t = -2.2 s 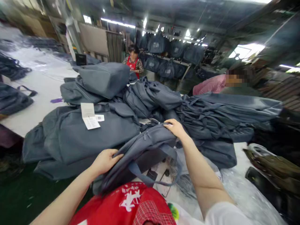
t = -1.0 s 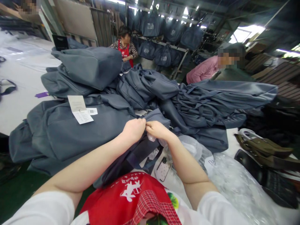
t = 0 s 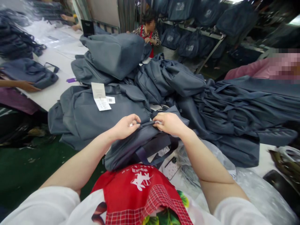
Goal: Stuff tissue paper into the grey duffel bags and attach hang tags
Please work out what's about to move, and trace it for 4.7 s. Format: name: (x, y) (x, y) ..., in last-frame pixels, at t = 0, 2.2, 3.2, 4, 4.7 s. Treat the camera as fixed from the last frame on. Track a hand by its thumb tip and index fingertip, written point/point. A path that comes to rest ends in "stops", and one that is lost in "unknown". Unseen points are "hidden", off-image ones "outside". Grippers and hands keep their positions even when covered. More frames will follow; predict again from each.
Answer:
grey duffel bag: (143, 142) (137, 135) (144, 140) (140, 134) (146, 136)
folded grey shoulder strap with clips: hidden hidden (183, 132) (97, 152) (119, 159)
left hand: (140, 125)/(139, 123) (113, 128)/(111, 129) (118, 145)/(113, 143) (116, 136)/(118, 134) (97, 159)/(98, 165)
right hand: (154, 124)/(153, 123) (137, 147)/(136, 146) (177, 137)/(179, 136) (109, 147)/(107, 148) (125, 159)/(119, 159)

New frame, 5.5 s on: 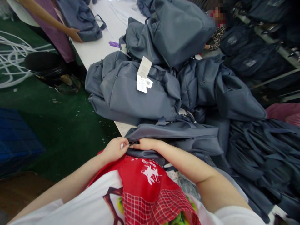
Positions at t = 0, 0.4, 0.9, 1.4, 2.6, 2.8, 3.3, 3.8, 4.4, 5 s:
grey duffel bag: (173, 140) (174, 140) (173, 139) (172, 140) (177, 143) (171, 147) (167, 139) (166, 131) (164, 129) (168, 128)
folded grey shoulder strap with clips: (133, 144) (127, 144) (124, 143) (125, 145) hidden hidden hidden hidden hidden hidden
white tissue wad: (122, 146) (116, 152) (115, 155) (115, 149) hidden hidden hidden hidden hidden (152, 138)
left hand: (128, 146)/(128, 148) (124, 141)/(122, 147) (122, 144)/(121, 146) (122, 146)/(121, 148) (171, 143)/(169, 140) (193, 139)/(197, 138) (194, 126)/(189, 125) (135, 125)/(134, 128) (147, 144)/(152, 140) (159, 140)/(156, 135)
right hand: (131, 146)/(129, 143) (127, 147)/(127, 145) (125, 144)/(125, 144) (125, 147)/(126, 147) (212, 152)/(205, 145) (209, 151)/(213, 134) (196, 134)/(197, 122) (202, 118)/(201, 116) (210, 138)/(205, 133) (177, 172)/(175, 170)

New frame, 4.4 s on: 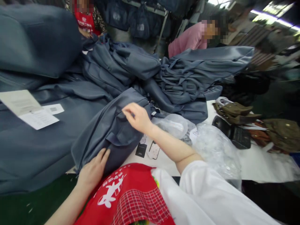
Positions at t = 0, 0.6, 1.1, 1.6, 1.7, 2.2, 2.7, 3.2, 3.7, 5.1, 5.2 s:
grey duffel bag: (112, 131) (117, 127) (115, 127) stops
black and white hang tags: (141, 150) (141, 150) (141, 150) (146, 148) (148, 147) (151, 155) (147, 134) (139, 143) (142, 138) (135, 152) (135, 153)
white tissue wad: hidden (104, 150) (115, 163) (111, 168) (110, 169) hidden hidden hidden hidden hidden hidden
left hand: (103, 160)/(108, 152) (111, 146)/(108, 144) (120, 160)/(120, 155) (113, 164)/(115, 161) (113, 164)/(116, 162) (151, 158)/(150, 140) (149, 144)/(150, 140) (142, 146)/(141, 146) (138, 142)/(136, 138) (134, 148)/(132, 148) (134, 148)/(133, 146)
right hand: (125, 113)/(122, 112) (151, 147)/(150, 146) (144, 142)/(147, 140) unknown

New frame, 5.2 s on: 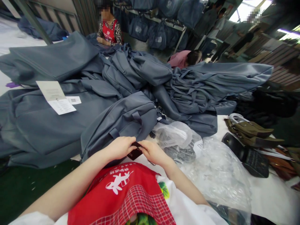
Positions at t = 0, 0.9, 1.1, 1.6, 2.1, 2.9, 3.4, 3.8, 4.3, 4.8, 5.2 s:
grey duffel bag: (120, 122) (120, 122) (120, 122) (120, 122) (119, 129) (120, 129) (121, 128) (119, 129) (121, 129) (123, 126) (120, 128)
black and white hang tags: (135, 151) (117, 159) (110, 161) (96, 158) (103, 140) (111, 147) (105, 153) (106, 137) (111, 140) (114, 135) (119, 130)
white tissue wad: hidden (111, 157) (108, 153) (79, 158) (90, 138) hidden hidden hidden hidden hidden (101, 140)
left hand: (135, 147)/(134, 144) (122, 150)/(125, 150) (118, 151)/(120, 148) (94, 141)/(95, 145) (105, 124)/(104, 130) (115, 139)/(111, 127) (111, 135)/(107, 132) (100, 123)/(105, 123) (109, 126)/(110, 126) (111, 123)/(110, 124) (109, 124)/(112, 128)
right hand: (141, 149)/(136, 147) (131, 136)/(134, 134) (127, 134)/(130, 132) (115, 140)/(114, 142) (106, 127)/(102, 122) (113, 121)/(116, 121) (114, 126)/(117, 124) (118, 123)/(121, 125) (118, 128)/(111, 123) (118, 147)/(115, 139) (126, 136)/(123, 135)

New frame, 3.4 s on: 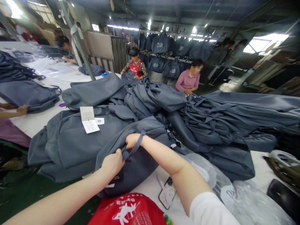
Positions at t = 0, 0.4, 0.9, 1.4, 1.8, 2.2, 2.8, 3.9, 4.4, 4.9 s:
grey duffel bag: (134, 153) (131, 154) (133, 155) (134, 151) (132, 154) (133, 154) (131, 154) (131, 158) (108, 113) (92, 82)
black and white hang tags: (115, 179) (118, 159) (123, 164) (126, 159) (131, 155) (131, 160) (132, 164) (131, 165) (124, 127) (118, 99)
white tissue wad: hidden hidden hidden hidden (114, 163) (112, 160) (109, 156) hidden hidden hidden
left hand: (123, 159)/(120, 155) (116, 145)/(120, 145) (123, 148)/(123, 148) (125, 145)/(124, 146) (123, 147)/(126, 151) (121, 154)/(127, 151) (119, 144)/(121, 151) (125, 147)/(120, 145) unknown
right hand: (127, 149)/(130, 148) (132, 147)/(134, 150) (131, 153)/(126, 146) (129, 175)/(127, 165) (137, 163)/(135, 160) (139, 152)/(136, 153) (133, 164)/(133, 163) unknown

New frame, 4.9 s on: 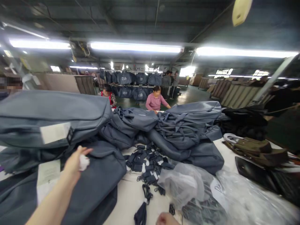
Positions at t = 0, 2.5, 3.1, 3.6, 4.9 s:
grey duffel bag: (137, 119) (146, 189) (150, 203) (112, 216) outside

